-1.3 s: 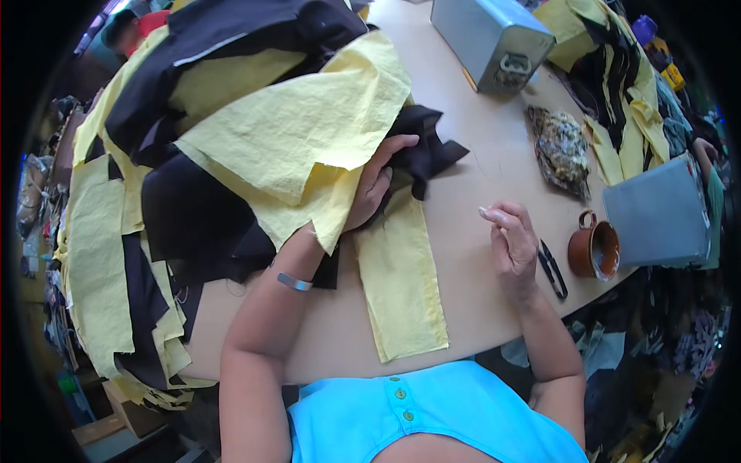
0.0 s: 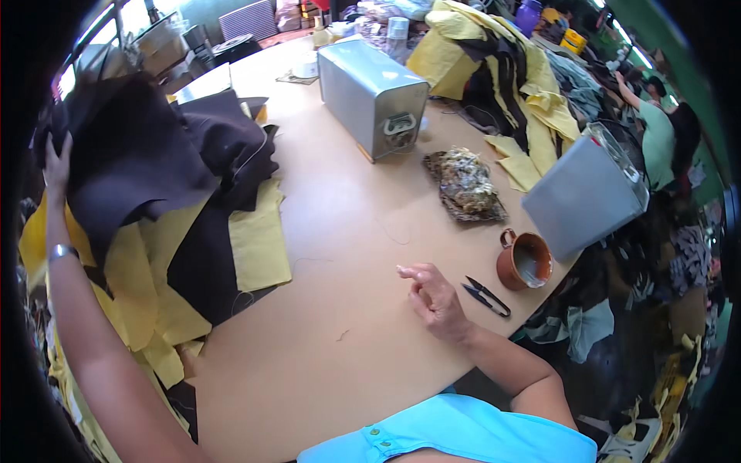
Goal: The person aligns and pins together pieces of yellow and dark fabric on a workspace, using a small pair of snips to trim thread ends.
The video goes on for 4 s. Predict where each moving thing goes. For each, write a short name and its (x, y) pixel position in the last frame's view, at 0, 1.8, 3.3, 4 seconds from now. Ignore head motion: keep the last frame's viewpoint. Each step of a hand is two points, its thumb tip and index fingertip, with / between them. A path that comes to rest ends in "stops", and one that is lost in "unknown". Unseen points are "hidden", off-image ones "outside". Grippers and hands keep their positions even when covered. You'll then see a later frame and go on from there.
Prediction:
yellow and dark sewn fabric piece: (127, 185) (103, 198) stops
yellow and dark sewn fabric piece: hidden (442, 85) (217, 362) (230, 344)
left hand: (82, 144)/(70, 143) (411, 182)/(393, 152) unknown
right hand: (413, 294)/(400, 272) (300, 109)/(273, 93) (369, 333)/(331, 298) (335, 358)/(295, 361)

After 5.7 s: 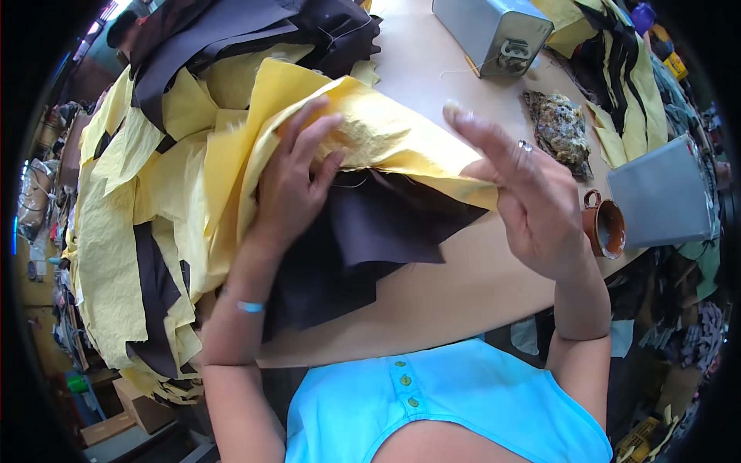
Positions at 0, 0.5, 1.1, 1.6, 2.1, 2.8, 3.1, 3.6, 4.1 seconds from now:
black thread snips: (557, 245) (557, 245) (557, 245) (557, 245) (554, 232) (547, 212) (511, 216) (510, 205) (516, 200)
yellow and dark sewn fabric piece: (330, 179) (352, 190) (303, 228) (287, 224) (314, 209) (315, 205) stops
left hand: (351, 157)/(338, 117) (331, 193)/(330, 160) (281, 193)/(307, 164) (306, 214)/(342, 190) (449, 240)/(468, 225) (454, 213)/(483, 191) (452, 214)/(484, 180) (453, 217)/(488, 176) (458, 215)/(492, 171)
right hand: (507, 177)/(453, 119) (507, 88)/(418, 3) (473, 165)/(423, 123) (490, 164)/(446, 133) (527, 211)/(513, 162) (549, 235)/(568, 181) (526, 240)/(525, 177) (502, 211)/(515, 168) (511, 207)/(528, 167)

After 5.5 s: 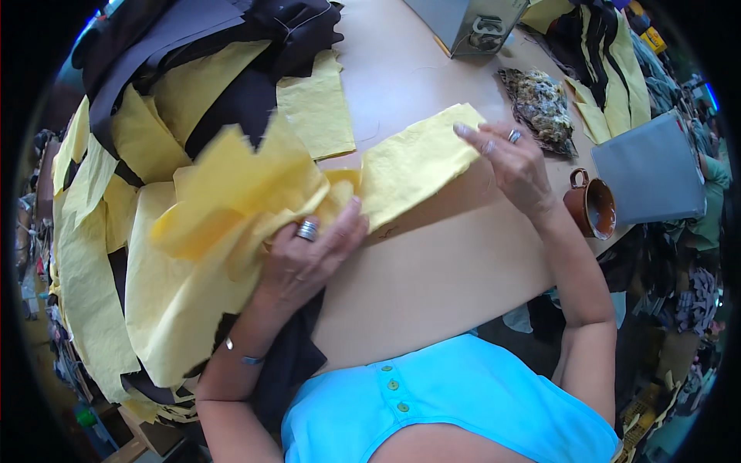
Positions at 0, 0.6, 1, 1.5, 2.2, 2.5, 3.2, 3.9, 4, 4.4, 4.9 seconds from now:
yellow and dark sewn fabric piece: (266, 220) (275, 207) (279, 219) (291, 207) (287, 216) (287, 218) (290, 215) (287, 213) (292, 213) (285, 217) (289, 222)
left hand: (327, 233)/(355, 213) (358, 222)/(385, 201) (363, 234)/(387, 217) (360, 243)/(385, 222) (360, 241)/(389, 219) (363, 243)/(389, 221) (360, 241)/(389, 222) (361, 244)/(387, 222) (361, 244)/(387, 222) (359, 244)/(388, 221) (365, 242)/(385, 221)
right hand: (489, 142)/(459, 123) (509, 164)/(485, 139) (472, 194)/(475, 150) (587, 242)/(604, 212) (538, 228)/(528, 201) (527, 216)/(519, 184) (518, 216)/(495, 186) (601, 207)/(602, 210) (606, 204)/(602, 211) (567, 224)/(589, 226) (445, 247)/(478, 194)

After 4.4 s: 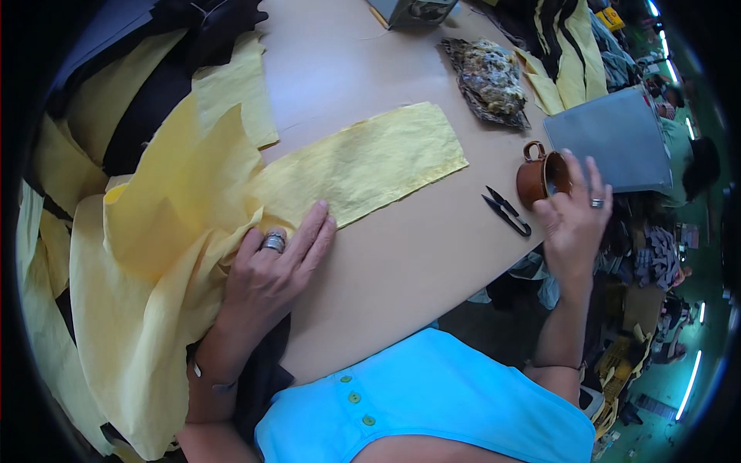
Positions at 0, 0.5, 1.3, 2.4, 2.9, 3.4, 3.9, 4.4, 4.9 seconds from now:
yellow and dark sewn fabric piece: (208, 231) (213, 236) (210, 236) (201, 240) (203, 232) (190, 254) (157, 263) (109, 117) (90, 173)
left hand: (293, 249)/(321, 218) (299, 246)/(318, 219) (293, 255)/(297, 247) (281, 257)/(281, 240) (277, 253)/(284, 236) (242, 237)/(239, 217) (331, 247)/(334, 220) (75, 239)/(80, 221) (170, 248)/(174, 234)
right hand: (525, 202)/(547, 201) (389, 239)/(421, 175) (365, 261)/(391, 193) (324, 300)/(318, 228) (361, 265)/(367, 211) (229, 201)/(170, 105) (123, 155)/(66, 161) unknown

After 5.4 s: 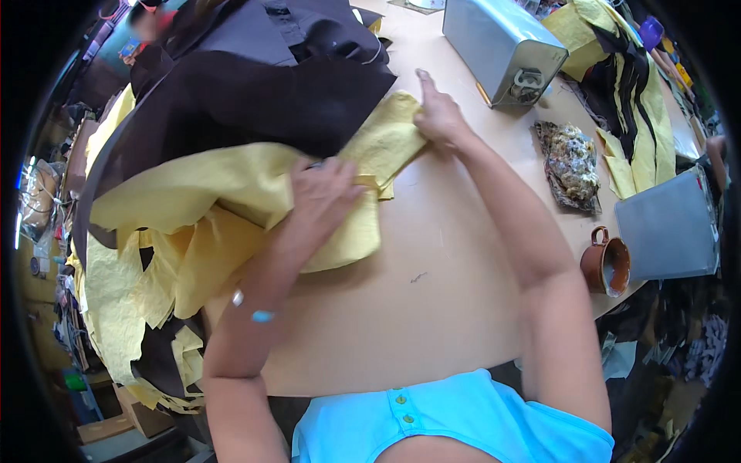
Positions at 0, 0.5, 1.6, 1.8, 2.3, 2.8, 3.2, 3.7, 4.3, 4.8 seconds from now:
black thread snips: (559, 279) (558, 276) (515, 238) (503, 230) (554, 262) (560, 269) (568, 278) stops
yellow and dark sewn fabric piece: (249, 162) (286, 204) (309, 207) (305, 210) (306, 208) (297, 209) (332, 241) (310, 217) (332, 228) (338, 222)
left hand: (359, 192)/(348, 178) (431, 220)/(429, 207) (445, 246)/(485, 215) (451, 250)/(491, 207) (450, 242)/(471, 196) (405, 224)/(404, 211) (357, 259)/(348, 243) (346, 253)/(375, 240) (405, 290)/(427, 277) (404, 290)/(423, 273)
right hand: (419, 119)/(422, 72) (556, 287)/(567, 245) (515, 218)/(490, 209) (501, 216)/(490, 193) (545, 266)/(565, 231) (529, 217)/(537, 172) (584, 180)/(594, 134) (517, 170)/(517, 130) (560, 246)/(554, 212) (595, 301)/(610, 271)

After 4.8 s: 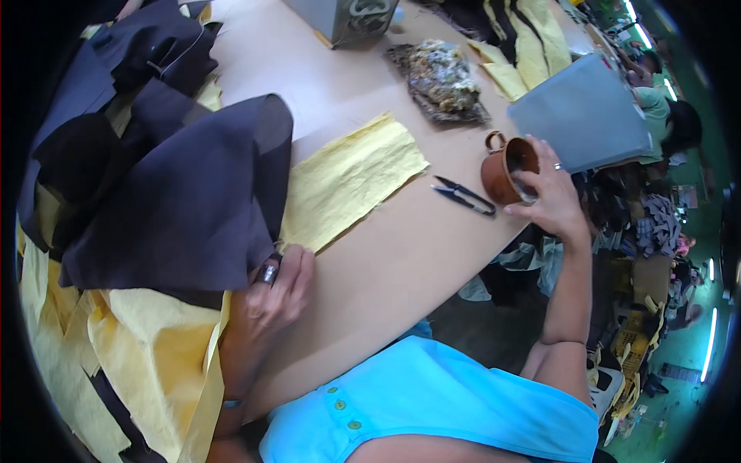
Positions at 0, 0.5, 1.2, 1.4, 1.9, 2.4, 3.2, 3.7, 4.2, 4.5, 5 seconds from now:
yellow and dark sewn fabric piece: (191, 237) (184, 237) (198, 248) (198, 251) (200, 248) (201, 249) (191, 244) (191, 246) (194, 249) (187, 253) (191, 259)
left hand: (285, 278)/(297, 253) (282, 284)/(293, 260) (287, 281)/(299, 257) (287, 282)/(298, 259) (285, 281)/(294, 267) (286, 283)/(293, 267) (283, 285)/(292, 267) (286, 282)/(290, 268) (284, 292)/(289, 269) (272, 301)/(277, 287) (279, 303)/(273, 309)
right hand: (511, 213)/(518, 177) (502, 223)/(508, 199) (434, 194)/(423, 160) (419, 205)/(409, 174) (417, 209)/(397, 179) (395, 227)/(367, 201) (529, 158)/(525, 167) (404, 245)/(402, 204) (334, 306)/(349, 234) (342, 283)/(343, 219) (320, 321)/(303, 269)

